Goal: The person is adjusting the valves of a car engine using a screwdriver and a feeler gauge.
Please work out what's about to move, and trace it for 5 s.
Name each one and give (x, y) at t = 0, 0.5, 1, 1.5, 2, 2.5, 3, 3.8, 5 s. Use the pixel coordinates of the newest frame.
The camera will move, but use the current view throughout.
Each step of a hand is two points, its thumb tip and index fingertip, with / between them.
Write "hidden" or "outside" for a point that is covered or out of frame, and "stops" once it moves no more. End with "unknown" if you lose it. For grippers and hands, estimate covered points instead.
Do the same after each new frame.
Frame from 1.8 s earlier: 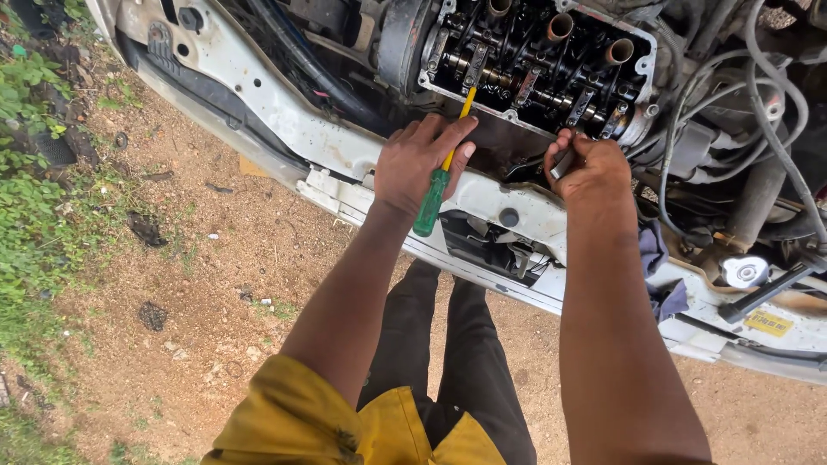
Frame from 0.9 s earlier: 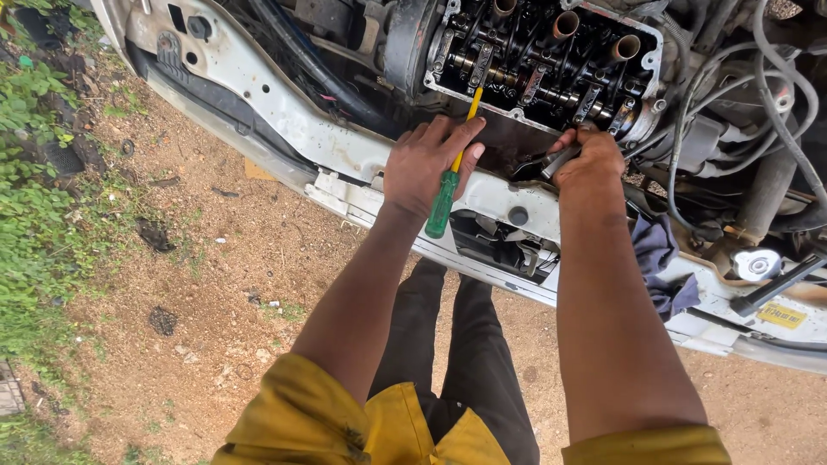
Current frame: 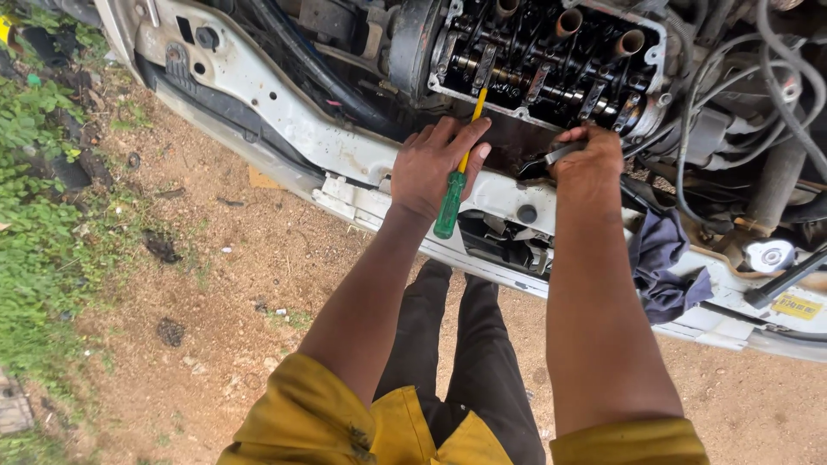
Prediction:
green and yellow screwdriver: (460, 172) (464, 173) (509, 203) (556, 186) (579, 190) (583, 186) (582, 187) stops
metal feeler gauge: (565, 151) (570, 158) (582, 155) (661, 191) (662, 190) (655, 191) stops
left hand: (488, 145)/(487, 119) (490, 149)/(489, 121) (545, 190)/(539, 165) (587, 180)/(580, 158) (600, 180)/(594, 154) (606, 174)/(602, 147) (604, 177)/(601, 147) (604, 176)/(600, 147) (596, 183)/(598, 156)
right hand: (592, 127)/(589, 123) (603, 127)/(595, 127) (602, 124)/(595, 125) (664, 152)/(649, 160) (710, 147)/(692, 159) (705, 145)/(687, 157) stops

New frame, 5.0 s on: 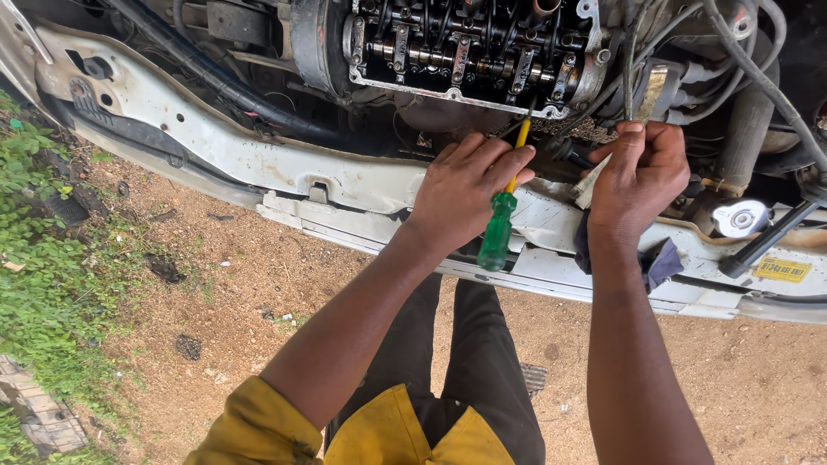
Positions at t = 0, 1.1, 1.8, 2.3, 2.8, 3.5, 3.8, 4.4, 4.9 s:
green and yellow screwdriver: (508, 191) (371, 178) (371, 171) stops
metal feeler gauge: (594, 178) (541, 146) (493, 142) (491, 144) (490, 147) (499, 149) (492, 146) (510, 157) (505, 153)
left hand: (526, 180)/(524, 150) (388, 153)/(386, 126) (386, 146)/(386, 117) stops
right hand: (639, 123)/(625, 137) (534, 109)/(519, 121) (525, 109)/(520, 105) (533, 103)/(528, 101) (535, 100)/(528, 103) (536, 99)/(532, 101) (523, 103)/(515, 102) (534, 110)/(530, 108) (534, 107)/(530, 104)

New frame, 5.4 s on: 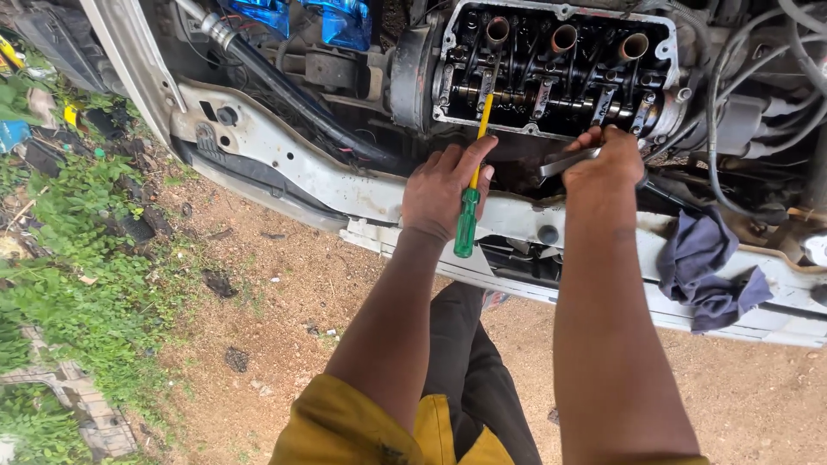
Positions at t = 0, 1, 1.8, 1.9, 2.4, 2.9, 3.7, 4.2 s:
green and yellow screwdriver: (473, 187) (472, 192) (473, 207) (489, 228) (583, 211) (626, 223) (626, 244) (624, 244)
metal feeler gauge: (569, 160) (563, 168) (629, 183) (656, 188) (677, 186) (673, 192) (649, 188) (646, 190)
left hand: (486, 166)/(490, 135) (484, 172)/(486, 139) (500, 199)/(496, 172) (519, 212)/(513, 188) (613, 229)/(601, 204) (641, 253)/(651, 235) (629, 280)/(640, 272) (633, 288)/(635, 276)
right hand: (612, 125)/(604, 127) (613, 128)/(611, 132) (645, 139)/(627, 146) (665, 142)/(646, 150) (686, 138)/(684, 147) (686, 136)/(684, 144) (643, 149)/(638, 152) (646, 150)/(639, 153)

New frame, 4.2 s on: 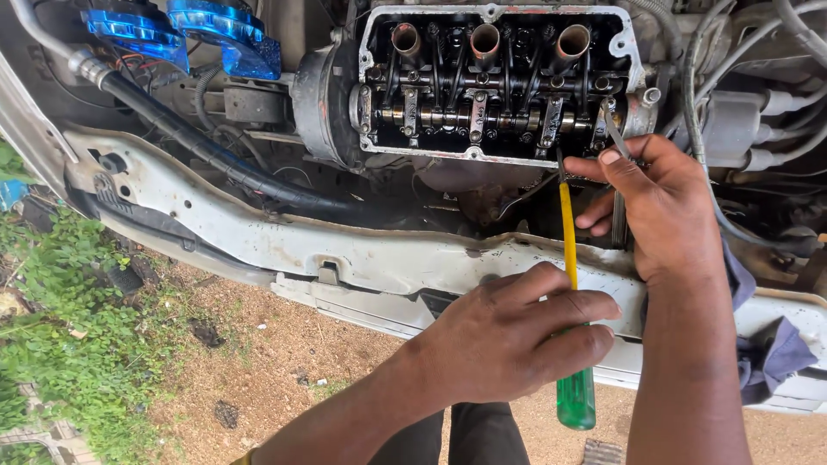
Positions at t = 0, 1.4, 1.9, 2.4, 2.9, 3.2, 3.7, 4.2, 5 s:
green and yellow screwdriver: (572, 291) (569, 284) (546, 295) (489, 299) (432, 257) (419, 242) (421, 232) (414, 233) (420, 228)
metal feeler gauge: (619, 207) (625, 211) (641, 257) (613, 223) (605, 217) (550, 193) (525, 189) (530, 203) (526, 191)
left hand: (587, 356)/(587, 340) (585, 338)/(579, 329) (574, 361)/(566, 341) (518, 377)/(510, 349) (466, 301)/(449, 267) (455, 285)/(439, 256) (453, 272)/(431, 243) (448, 271)/(426, 237) (453, 265)/(431, 235)
right hand: (612, 153)/(606, 158) (613, 156)/(609, 163) (607, 179)/(611, 185) (583, 171)/(576, 182) (596, 154)/(574, 160) (575, 145)/(558, 144) (557, 152)/(559, 142) (572, 149)/(572, 138) (575, 138)/(569, 141)

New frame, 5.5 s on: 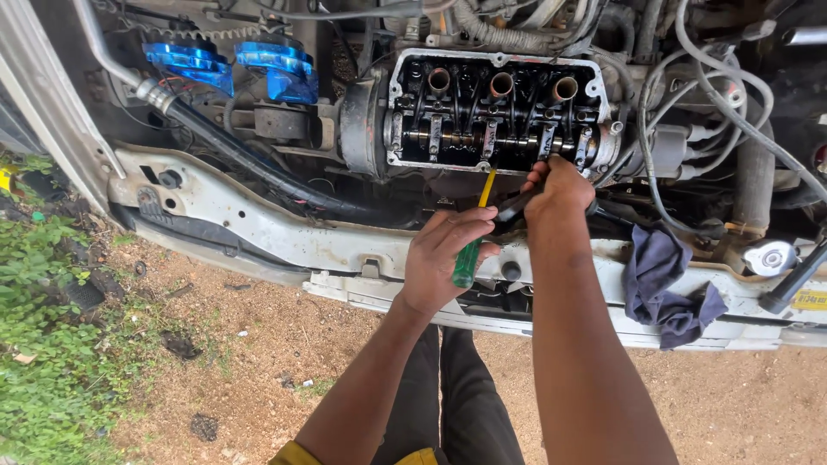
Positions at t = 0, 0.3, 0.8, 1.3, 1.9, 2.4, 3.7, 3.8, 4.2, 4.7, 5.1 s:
green and yellow screwdriver: (478, 222) (474, 222) (476, 223) (475, 223) (474, 222) (473, 222) (562, 249) (564, 249) (565, 247) (569, 246) (561, 248)
metal feeler gauge: (517, 204) (529, 198) (550, 201) (564, 201) (550, 203) (548, 200) (545, 210) stops
left hand: (499, 248)/(489, 224) (499, 250)/(487, 226) (500, 248)/(487, 222) (500, 248)/(487, 222) (499, 246)/(488, 222) (499, 247)/(486, 222) (565, 290)/(591, 260) (569, 290)/(594, 258) (573, 296)/(592, 262) (569, 282)/(596, 263) (538, 279)/(582, 267)

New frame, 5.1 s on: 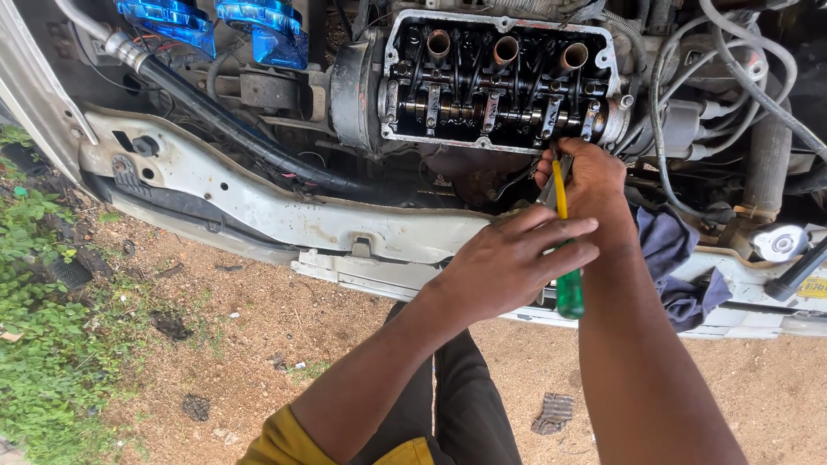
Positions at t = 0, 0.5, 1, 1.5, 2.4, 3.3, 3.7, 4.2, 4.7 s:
green and yellow screwdriver: (565, 230) (430, 174) (444, 171) (441, 173) (487, 206) (560, 230) (559, 224) (552, 232) (551, 229)
left hand: (540, 263)/(587, 250) (442, 188)/(440, 161) (456, 184)/(451, 158) (459, 192)/(448, 168) (508, 241)/(501, 216) (570, 283)/(592, 245) (562, 276)/(591, 235) (537, 266)/(578, 249) (533, 270)/(577, 249)

